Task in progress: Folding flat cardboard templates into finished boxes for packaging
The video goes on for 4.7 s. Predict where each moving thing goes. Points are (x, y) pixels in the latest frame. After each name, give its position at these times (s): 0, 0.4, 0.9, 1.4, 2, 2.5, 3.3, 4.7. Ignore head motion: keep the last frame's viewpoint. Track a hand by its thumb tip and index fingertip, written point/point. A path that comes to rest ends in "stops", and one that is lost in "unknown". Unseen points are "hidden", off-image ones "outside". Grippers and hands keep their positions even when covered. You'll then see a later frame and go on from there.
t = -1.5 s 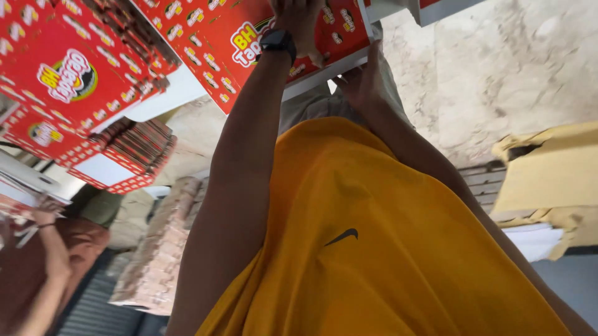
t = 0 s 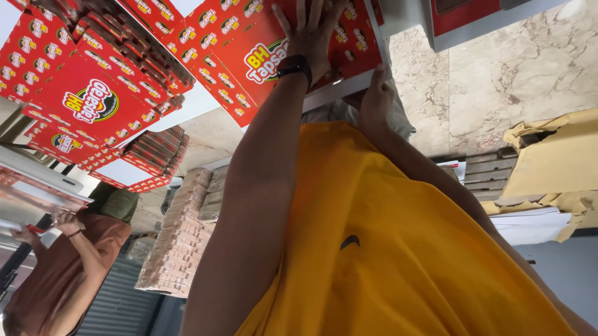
stack of red printed cardboard box templates: (262, 47) (256, 38) (244, 39) (244, 34) (242, 29) (238, 23) (255, 38) (272, 53)
left hand: (330, 68)/outside (328, 71)/outside (342, 54)/outside (353, 49)/outside (347, 25)/outside (348, 11)/outside (342, 25)/outside (303, 0)/outside
right hand: (383, 66)/(360, 70) (368, 52)/(364, 66) (345, 62)/(350, 91) (354, 36)/(376, 57) (341, 44)/(357, 57) (342, 39)/(364, 38) outside outside

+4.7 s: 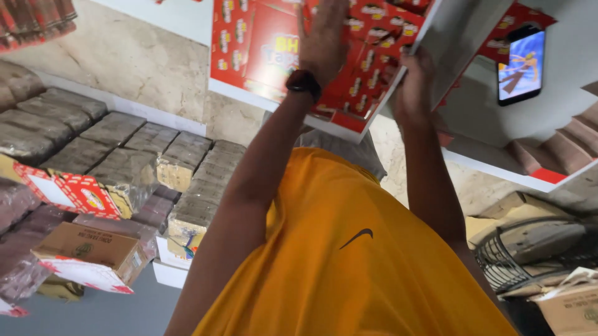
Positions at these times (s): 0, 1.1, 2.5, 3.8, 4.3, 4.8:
stack of red printed cardboard box templates: (299, 51) (323, 40) (331, 45) (334, 51) (328, 51) (335, 53)
left hand: (347, 42)/outside (255, 16)/(250, 11) outside/(248, 4) (254, 16)/(244, 17) (250, 37)/(240, 40) (254, 45)/(249, 40)
right hand: (403, 57)/(406, 47) outside/(259, 8) (250, 8)/(261, 24) (258, 15)/(264, 38) (234, 46)/(257, 78) (256, 54)/(260, 69)

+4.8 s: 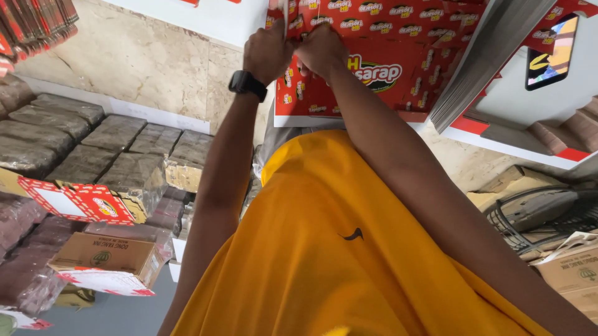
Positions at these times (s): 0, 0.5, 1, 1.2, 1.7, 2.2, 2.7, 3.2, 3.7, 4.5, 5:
stack of red printed cardboard box templates: (378, 45) (379, 45) (384, 49) (384, 49) (382, 50) outside (505, 11) (399, 30) (405, 28) (396, 48) (389, 47)
left hand: (290, 40)/(283, 35) (293, 73)/(275, 80) (295, 78)/(282, 89) (295, 84)/(286, 87) (280, 93)/(270, 95) (473, 115)/(456, 107) (398, 67)/(388, 74) (329, 104)/(318, 100) (329, 101)/(320, 92) (334, 106)/(328, 123) (280, 78)/(270, 71)
right hand: (297, 50)/(302, 66) (295, 71)/(312, 78) (293, 100)/(317, 81) (298, 95)/(314, 84) (295, 89)/(315, 95) (465, 111)/(487, 121) (384, 84)/(405, 80) (315, 111)/(330, 110) (318, 102)/(332, 100) (334, 87)/(336, 77) (330, 43)/(338, 55)

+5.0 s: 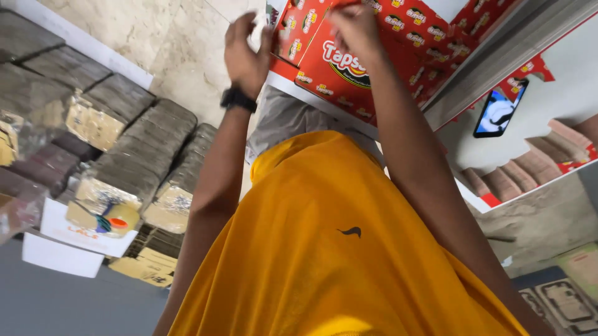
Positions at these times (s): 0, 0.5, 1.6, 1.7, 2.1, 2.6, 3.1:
stack of red printed cardboard box templates: (383, 45) (384, 34) (376, 40) (373, 42) (376, 34) (372, 26) (373, 15)
left hand: (269, 28)/(259, 16) outside outside outside outside outside outside
right hand: (330, 16)/(334, 32) outside/(324, 5) outside/(322, 2) outside/(324, 1) outside outside outside

